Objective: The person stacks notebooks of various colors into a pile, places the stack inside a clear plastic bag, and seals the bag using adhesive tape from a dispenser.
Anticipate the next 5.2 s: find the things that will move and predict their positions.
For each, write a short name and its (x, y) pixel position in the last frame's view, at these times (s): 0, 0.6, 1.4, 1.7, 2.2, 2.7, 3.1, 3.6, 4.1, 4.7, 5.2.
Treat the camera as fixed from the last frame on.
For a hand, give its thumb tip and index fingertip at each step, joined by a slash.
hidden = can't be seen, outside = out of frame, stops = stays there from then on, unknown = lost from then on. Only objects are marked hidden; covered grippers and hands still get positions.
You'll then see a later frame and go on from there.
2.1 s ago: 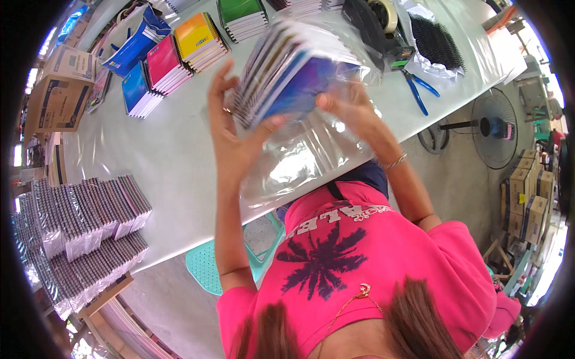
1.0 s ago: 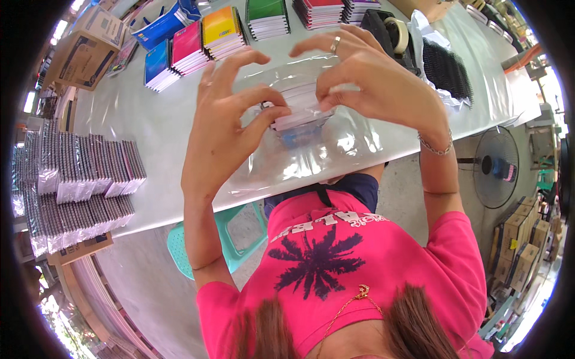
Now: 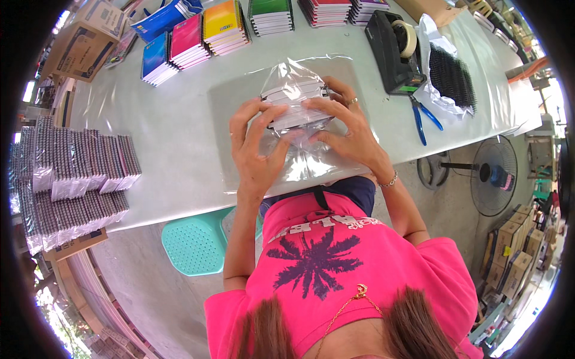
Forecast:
plastic-wrapped notebook bundle: (295, 108) (299, 111) (299, 104) (301, 106) (304, 101) (302, 98) (302, 99) (299, 96) (305, 104) (212, 104) (137, 142)
left hand: (292, 132)/(281, 111) (289, 106)/(280, 90) (285, 109)/(289, 92) (290, 122)/(295, 114) (290, 117)/(296, 117) (293, 118)/(299, 119) (295, 120)/(301, 121) (297, 121)/(301, 119) (294, 136)/(304, 100) (221, 131)/(213, 75) (166, 158)/(149, 141)
right hand: (312, 139)/(308, 105) (308, 96)/(308, 74) (309, 122)/(300, 92) (315, 118)/(313, 94) (419, 67)/(415, 71) (424, 103)/(423, 109) (308, 123)/(312, 133) (309, 116)/(314, 129) (308, 125)/(321, 136) (345, 119)/(360, 132) (258, 89)/(271, 83)

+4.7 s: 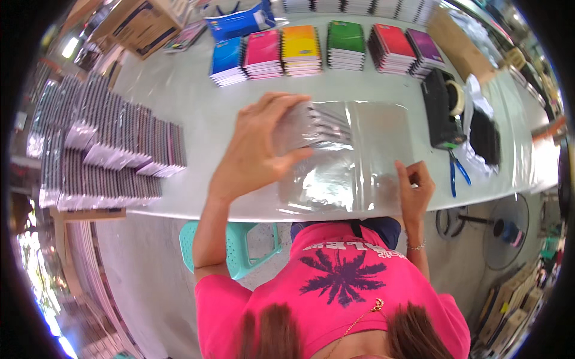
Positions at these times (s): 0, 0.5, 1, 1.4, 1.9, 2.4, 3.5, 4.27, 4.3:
plastic-wrapped notebook bundle: (310, 128) (194, 137) stops
blue spiral notebook: (226, 55) (226, 55) (227, 51) (221, 117) (239, 133) (249, 126) (238, 112) hidden hidden
pink spiral notebook: (262, 47) (262, 47) (262, 47) (262, 47) (263, 42) (267, 34) (269, 122) (327, 130) (328, 130)
yellow-orange spiral notebook: (299, 41) (299, 41) (299, 41) (299, 41) (299, 41) (299, 41) (275, 48) (298, 135) (299, 135)
left hand: (302, 152)/(308, 100) (217, 161)/(206, 140) (229, 134)/(211, 123) (206, 126)/(225, 113) (229, 136)/(233, 125) (226, 124)/(244, 113) (231, 119)/(256, 105) (288, 128)/(300, 124) (287, 128)/(299, 124)
right hand: (397, 164)/(407, 177) (329, 121)/(342, 118) (229, 74)/(222, 66) (243, 138)/(235, 136) (249, 71)/(237, 64) (255, 49)/(245, 40) (277, 41)/(283, 13) (328, 35)/(342, 21) (329, 34)/(344, 20)

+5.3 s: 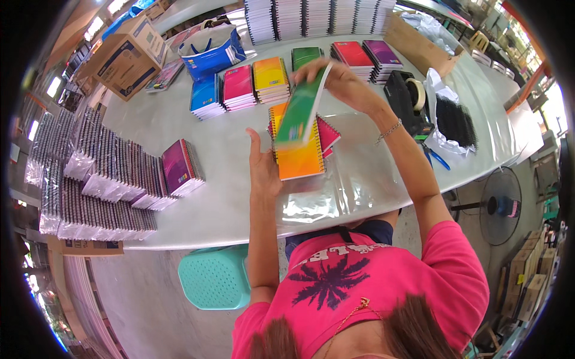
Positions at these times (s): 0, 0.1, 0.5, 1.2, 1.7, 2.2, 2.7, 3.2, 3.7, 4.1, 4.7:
blue spiral notebook: hidden hidden hidden hidden hidden hidden hidden hidden hidden (333, 182) (332, 197)
pink spiral notebook: (328, 136) (332, 139) (340, 145) (327, 143) (335, 151) (343, 148) (336, 139) (338, 148) (340, 158) (342, 165) (334, 187)
yellow-orange spiral notebook: (300, 158) (316, 157) (300, 113) (283, 117) hidden hidden hidden hidden hidden (326, 151) hidden
green spiral notebook: (301, 108) (296, 143) (308, 152) (297, 153) (309, 183) (312, 185) (311, 180) (319, 170) (325, 210) (320, 143) hidden
red spiral notebook: (352, 54) (352, 54) (346, 52) (339, 41) (302, 146) (309, 147) (302, 140) (288, 144) (302, 184) hidden hidden
purple spiral notebook: (382, 52) (382, 52) (382, 52) (382, 52) (382, 52) (384, 51) (392, 41) (309, 109) (337, 167) (336, 130) hidden
left hand: (260, 128)/(294, 123) (264, 134)/(291, 131) (300, 143)/(308, 140) (286, 143)/(296, 140) (290, 145)/(300, 141) (296, 149)/(304, 143) (288, 143)/(295, 136) (276, 139)/(289, 131) (292, 154)/(318, 162) (331, 191)/(296, 142) (331, 202)/(300, 162)
right hand: (313, 84)/(303, 86) (310, 99)/(301, 106) (335, 58)/(342, 46) (341, 41)/(339, 31) (331, 134)/(315, 140) (390, 51)/(388, 47) (390, 35)/(394, 29) (329, 121)/(329, 85) (354, 191)/(345, 165) (344, 181)/(352, 138) (350, 199)/(347, 153)

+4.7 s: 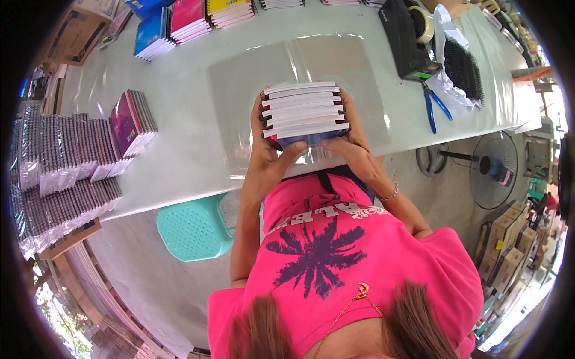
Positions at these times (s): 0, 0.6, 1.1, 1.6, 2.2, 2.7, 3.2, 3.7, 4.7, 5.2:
blue spiral notebook: (305, 140) (306, 143) (303, 144) (303, 98) (298, 94) stops
clear plastic wrapping sheet: (295, 72) (295, 72) (295, 72) (295, 72) (295, 72) (297, 107) stops
left hand: (303, 146)/(263, 95) (293, 155)/(261, 114) (292, 152)/(261, 110) (290, 96)/(270, 82) (287, 91)/(274, 90) (252, 114)/(222, 104) (239, 114)/(217, 103) (231, 113)/(227, 106) (235, 112)/(232, 105) (253, 124)/(239, 121)
right hand: (328, 145)/(326, 84) (320, 144)/(313, 117) (319, 147)/(320, 99) (323, 100)/(313, 87) (318, 92)/(317, 85) (357, 101)/(369, 85) (351, 100)/(369, 80) (372, 100)/(385, 84) (377, 96)/(376, 93) (368, 95)/(371, 106)

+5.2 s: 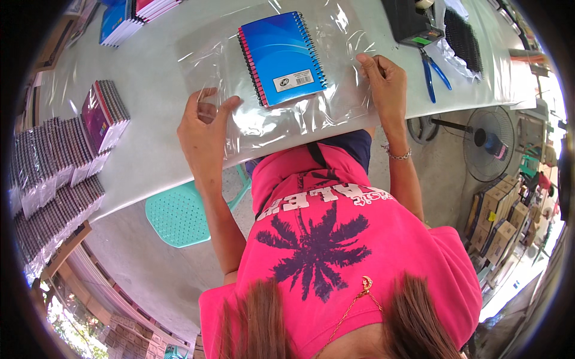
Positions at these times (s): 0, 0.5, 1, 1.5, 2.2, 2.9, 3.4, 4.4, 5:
clear plastic wrapping sheet: (283, 72) (283, 72) (281, 72) (283, 71) (283, 68) (280, 67) (282, 69) (275, 66) (273, 65)
left hand: (230, 97)/(215, 95) (222, 93)/(209, 90) (215, 77)/(206, 74) (210, 69)/(218, 60) (225, 56)/(228, 49) (225, 38)/(229, 51) (269, 30)/(264, 35) (290, 90)/(279, 31) (302, 89)/(290, 28)
right hand: (361, 59)/(364, 71) (366, 61)/(363, 64) (365, 57)/(367, 63) (356, 50)/(352, 45) (340, 39)/(342, 38) (327, 26)/(326, 38) (287, 36)/(290, 31) (293, 38)/(295, 38) (291, 38)/(294, 39)

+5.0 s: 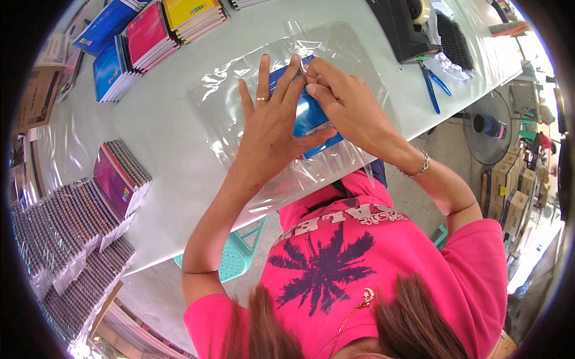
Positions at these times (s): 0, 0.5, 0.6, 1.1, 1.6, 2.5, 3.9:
blue spiral notebook: (305, 109) (305, 109) (305, 109) (305, 109) (305, 109) (305, 109) (340, 127)
clear plastic wrapping sheet: (302, 115) (308, 113) (308, 113) (303, 109) (305, 106) (305, 109) (326, 103)
left hand: (328, 131)/(309, 72) (323, 132)/(303, 70) (322, 133)/(301, 66) (297, 121)/(283, 90) (293, 119)/(279, 87) (299, 122)/(281, 89) (319, 139)/(242, 82)
right hand: (314, 84)/(314, 83) (333, 92)/(318, 84) (331, 102)/(313, 86) (311, 121)/(295, 79) (434, 38)/(426, 38) (370, 71)/(368, 72) (357, 129)/(379, 43)

